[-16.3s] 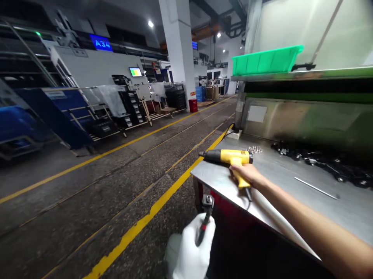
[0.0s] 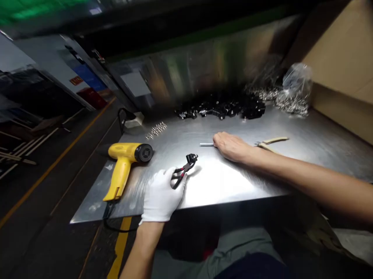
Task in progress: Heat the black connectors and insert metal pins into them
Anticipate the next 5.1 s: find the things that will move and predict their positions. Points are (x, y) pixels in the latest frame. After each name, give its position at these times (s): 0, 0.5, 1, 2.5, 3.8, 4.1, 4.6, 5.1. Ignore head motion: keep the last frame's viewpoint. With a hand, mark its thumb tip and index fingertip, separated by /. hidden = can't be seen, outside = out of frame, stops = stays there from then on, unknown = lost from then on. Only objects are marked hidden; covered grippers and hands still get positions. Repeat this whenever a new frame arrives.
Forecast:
red and black pliers: (182, 173) (181, 174) (181, 176) (188, 177) (194, 173) (197, 171) (199, 176) (197, 175)
black connector: (192, 158) (193, 161) (196, 167) (201, 163) (211, 160) (212, 161) (213, 164) (209, 163)
thin metal rod: (212, 145) (212, 155) (213, 159) hidden (217, 158) (219, 157) (222, 159) (225, 156)
left hand: (183, 176)/(178, 173) (191, 178)/(180, 174) (190, 183)/(180, 173) (195, 179)/(180, 183) (200, 175)/(192, 179) (205, 174)/(196, 179) (203, 178)/(196, 179) (204, 179)/(192, 181)
right hand: (212, 148)/(214, 143) (217, 158)/(215, 160) (217, 162)/(214, 164) unknown

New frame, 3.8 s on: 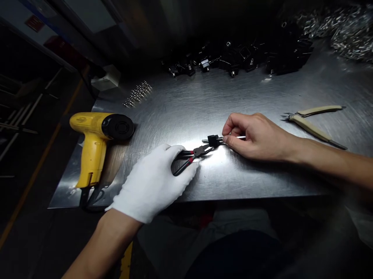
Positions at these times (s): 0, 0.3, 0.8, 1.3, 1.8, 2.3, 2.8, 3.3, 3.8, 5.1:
red and black pliers: (188, 157) (192, 156) (195, 161) (193, 160) (195, 164) (195, 163) (196, 164) (197, 165) (199, 163) (192, 155)
thin metal rod: (224, 139) (226, 140) (230, 141) (234, 137) (232, 139) (229, 141) (229, 144) (228, 146) (228, 143) (230, 135)
left hand: (196, 162)/(186, 165) (202, 161)/(191, 166) (201, 165)/(191, 165) (201, 165)/(185, 167) (193, 173)/(185, 175) (191, 173)/(186, 176) (194, 174)/(187, 177) (196, 176)/(189, 178) (197, 175)/(191, 177) (188, 160)/(179, 160)
right hand: (230, 142)/(227, 139) (231, 141)/(230, 135) (235, 141)/(231, 138) (238, 138)/(234, 141) (236, 138)/(233, 142) (237, 142)/(232, 144) (237, 147)/(237, 150) (241, 150)/(239, 154) (235, 146)/(234, 146) (234, 135)/(235, 138)

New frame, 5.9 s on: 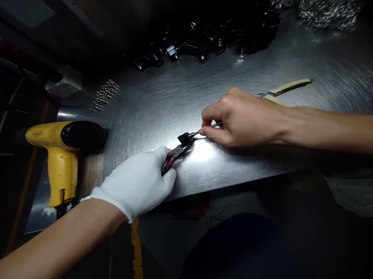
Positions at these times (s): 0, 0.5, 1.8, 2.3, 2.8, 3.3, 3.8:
red and black pliers: (171, 158) (171, 163) (173, 154) (172, 153) (176, 154) (160, 173) (160, 181)
black connector: (185, 139) (185, 142) (189, 140) (187, 136) (184, 135) (164, 146) (166, 151)
thin metal rod: (202, 131) (202, 131) (202, 127) (198, 125) (193, 135) (184, 151) (174, 162)
left hand: (170, 166)/(165, 170) (169, 168)/(166, 174) (170, 161)/(163, 162) (171, 161)/(166, 164) (174, 164)/(169, 170) (162, 182)/(160, 186) (163, 189)/(161, 193)
right hand: (205, 130)/(211, 134) (205, 135)/(210, 139) (201, 112)/(215, 112) (198, 116)/(220, 116) unknown

